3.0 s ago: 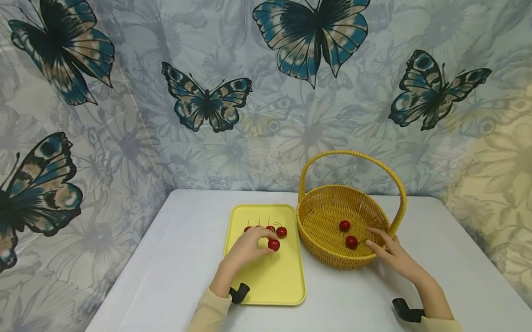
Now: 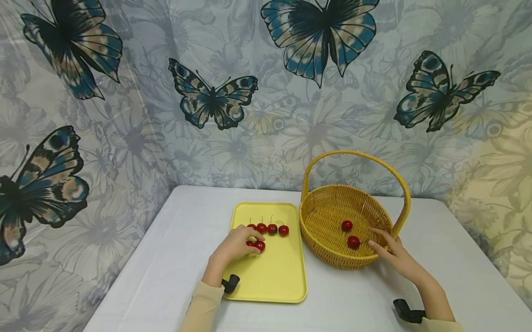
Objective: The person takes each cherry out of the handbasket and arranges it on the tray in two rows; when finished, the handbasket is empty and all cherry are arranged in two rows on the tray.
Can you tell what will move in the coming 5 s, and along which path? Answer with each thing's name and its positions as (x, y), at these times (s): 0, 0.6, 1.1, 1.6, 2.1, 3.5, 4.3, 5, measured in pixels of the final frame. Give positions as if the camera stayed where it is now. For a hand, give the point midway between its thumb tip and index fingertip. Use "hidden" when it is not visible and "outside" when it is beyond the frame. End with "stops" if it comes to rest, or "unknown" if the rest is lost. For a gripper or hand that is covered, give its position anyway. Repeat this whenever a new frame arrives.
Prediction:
left hand: (269, 247) (272, 245) (292, 250) (313, 255) (335, 251) (357, 235) (358, 229) (359, 231)

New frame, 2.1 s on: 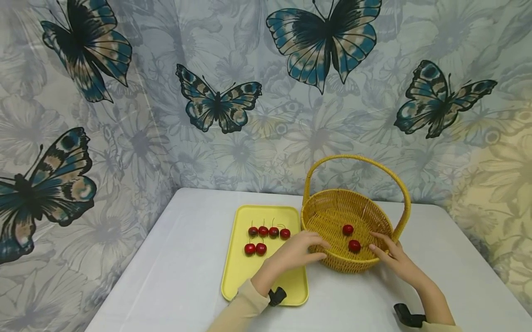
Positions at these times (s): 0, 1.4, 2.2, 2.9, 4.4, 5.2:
left hand: (337, 254) (358, 238) (359, 233) (360, 235) (361, 229) (354, 231)

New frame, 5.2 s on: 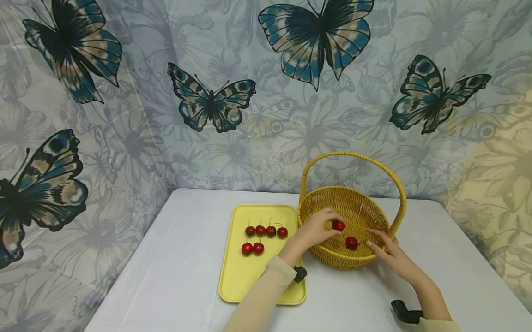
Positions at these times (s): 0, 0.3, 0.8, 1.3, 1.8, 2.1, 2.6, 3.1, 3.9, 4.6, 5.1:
red cherry: (338, 225) (333, 226) (325, 230) (312, 235) (297, 240) (287, 244) (279, 245) (274, 245) stops
left hand: (351, 228) (345, 228) (338, 233) (326, 238) (311, 242) (302, 246) (292, 246) (286, 246) stops

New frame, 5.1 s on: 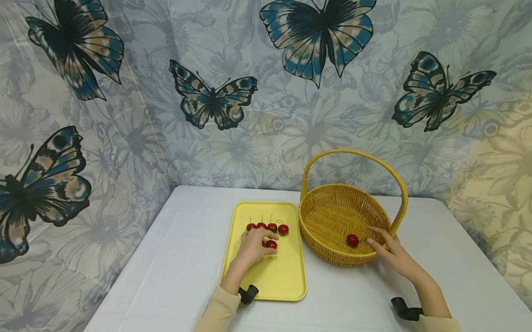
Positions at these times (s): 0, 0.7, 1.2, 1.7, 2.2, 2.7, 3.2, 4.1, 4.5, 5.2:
left hand: (285, 246) (297, 242) (318, 241) (338, 242) (350, 240) (354, 242) (360, 244) stops

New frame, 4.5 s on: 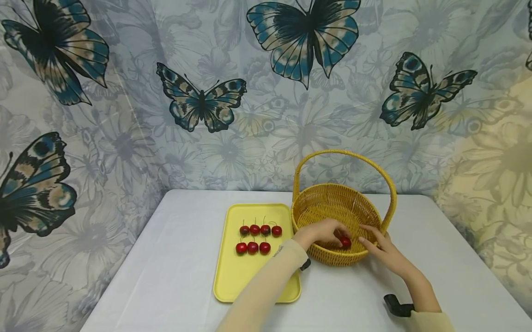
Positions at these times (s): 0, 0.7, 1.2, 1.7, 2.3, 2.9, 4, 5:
red cherry: (345, 243) (346, 239) (348, 235) (347, 234) (342, 235) (332, 240) (300, 242) (280, 246)
left hand: (355, 243) (355, 241) (358, 238) (357, 236) (352, 237) (342, 242) (309, 244) (290, 248)

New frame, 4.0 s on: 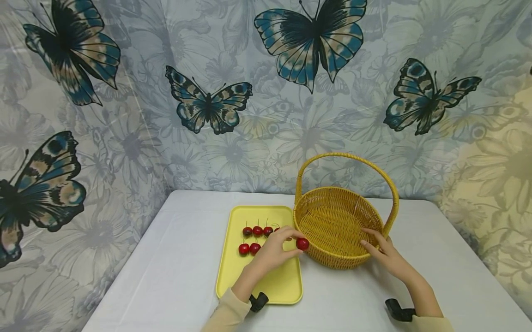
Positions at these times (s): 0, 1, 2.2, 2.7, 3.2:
red cherry: (303, 243) (283, 248) (279, 250) stops
left hand: (312, 246) (293, 250) (288, 253) stops

